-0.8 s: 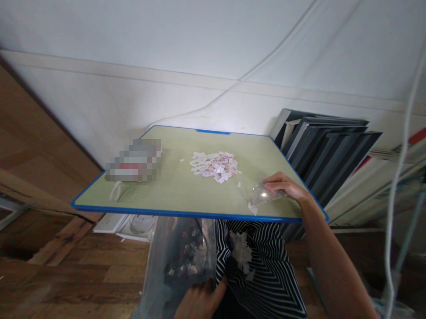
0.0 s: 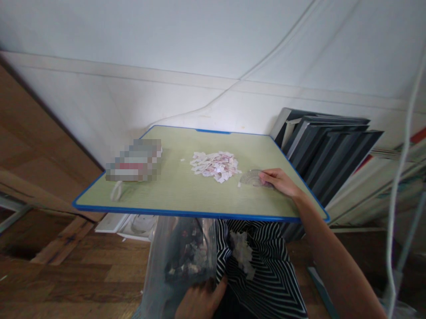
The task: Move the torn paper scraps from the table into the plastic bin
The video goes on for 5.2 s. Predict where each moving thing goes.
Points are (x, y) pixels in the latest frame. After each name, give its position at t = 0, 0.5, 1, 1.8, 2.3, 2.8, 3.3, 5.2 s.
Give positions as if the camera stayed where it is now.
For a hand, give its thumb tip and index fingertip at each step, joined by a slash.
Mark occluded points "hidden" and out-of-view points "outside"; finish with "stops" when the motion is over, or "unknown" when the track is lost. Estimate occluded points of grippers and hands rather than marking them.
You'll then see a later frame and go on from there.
clear plastic protractor: (253, 178) (260, 200) (258, 179) (252, 175) (251, 181) (226, 191) (217, 194) (204, 205)
left hand: (205, 298)/(227, 278) (205, 298)/(226, 278) (206, 299)/(226, 278) (205, 298)/(226, 278) (206, 295)/(227, 277) (206, 297)/(227, 276) (205, 296)/(227, 278) (207, 293)/(229, 266)
right hand: (259, 175)/(264, 185) (263, 192)/(275, 199) (263, 175)/(268, 186) (257, 173)/(263, 184) (256, 180)/(263, 190) (230, 190)/(241, 201) (222, 191)/(232, 202) (212, 202)/(225, 208)

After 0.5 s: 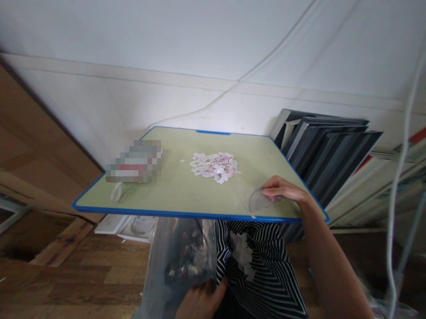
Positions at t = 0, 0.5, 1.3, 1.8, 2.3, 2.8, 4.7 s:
clear plastic protractor: (260, 200) (258, 180) (252, 176) (250, 182) (226, 191) (217, 194) (204, 206)
left hand: (205, 299)/(227, 279) (206, 300)/(227, 279) (205, 299)/(226, 279) (206, 297)/(227, 278) (206, 299)/(227, 278) (205, 298)/(228, 279) (207, 294)/(229, 267)
right hand: (263, 192)/(275, 200) (263, 176)/(268, 186) (257, 174)/(262, 184) (256, 180)/(263, 191) (230, 190)/(241, 201) (222, 191)/(232, 203) (212, 202)/(225, 209)

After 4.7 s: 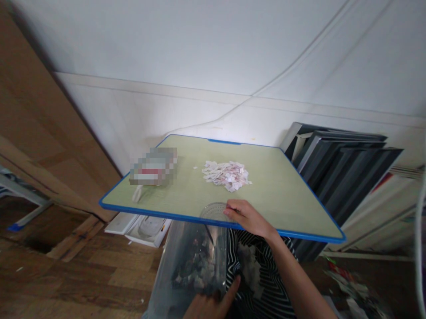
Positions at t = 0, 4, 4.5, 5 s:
clear plastic protractor: (216, 213) (268, 208) stops
right hand: (223, 210)/(236, 217) (270, 197)/(278, 204) (270, 202)/(278, 208) (270, 201)/(277, 209)

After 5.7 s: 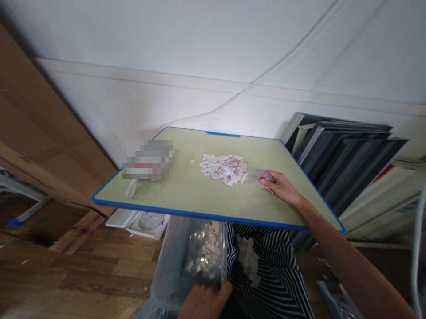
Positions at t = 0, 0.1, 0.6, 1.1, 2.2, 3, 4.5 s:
clear plastic protractor: (257, 177) (258, 173) (258, 177) (256, 176) (262, 200) (259, 173) (264, 204)
right hand: (259, 179)/(263, 184) (260, 177)/(264, 178) (260, 180)/(262, 180) (258, 181)/(260, 182) (266, 199)/(270, 200) (263, 176)/(264, 177) (269, 205)/(271, 205)

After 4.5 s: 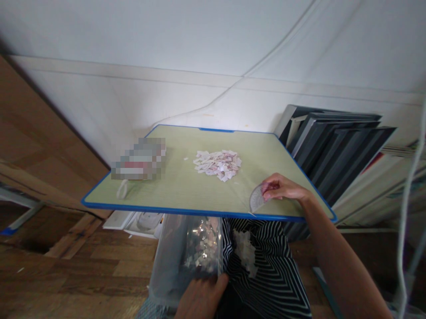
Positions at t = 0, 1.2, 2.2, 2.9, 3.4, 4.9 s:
clear plastic protractor: (258, 198) (257, 200) (249, 174) (247, 175) (209, 189) (207, 202)
right hand: (263, 198)/(265, 198) (263, 200)/(263, 200) (252, 176)/(253, 176) (249, 179)/(251, 181) (215, 193)/(216, 195) (213, 205)/(218, 209)

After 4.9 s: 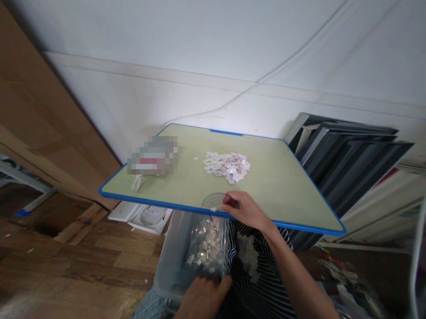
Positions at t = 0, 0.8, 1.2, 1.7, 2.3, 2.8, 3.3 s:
clear plastic protractor: (216, 202) (221, 193) (257, 174) (254, 178) (254, 181) (258, 181) (262, 183)
right hand: (221, 205)/(225, 210) (228, 197)/(229, 202) (259, 177)/(258, 177) (258, 181)/(256, 182) (260, 183)/(258, 185) (262, 183)/(261, 187) (267, 186)/(266, 189)

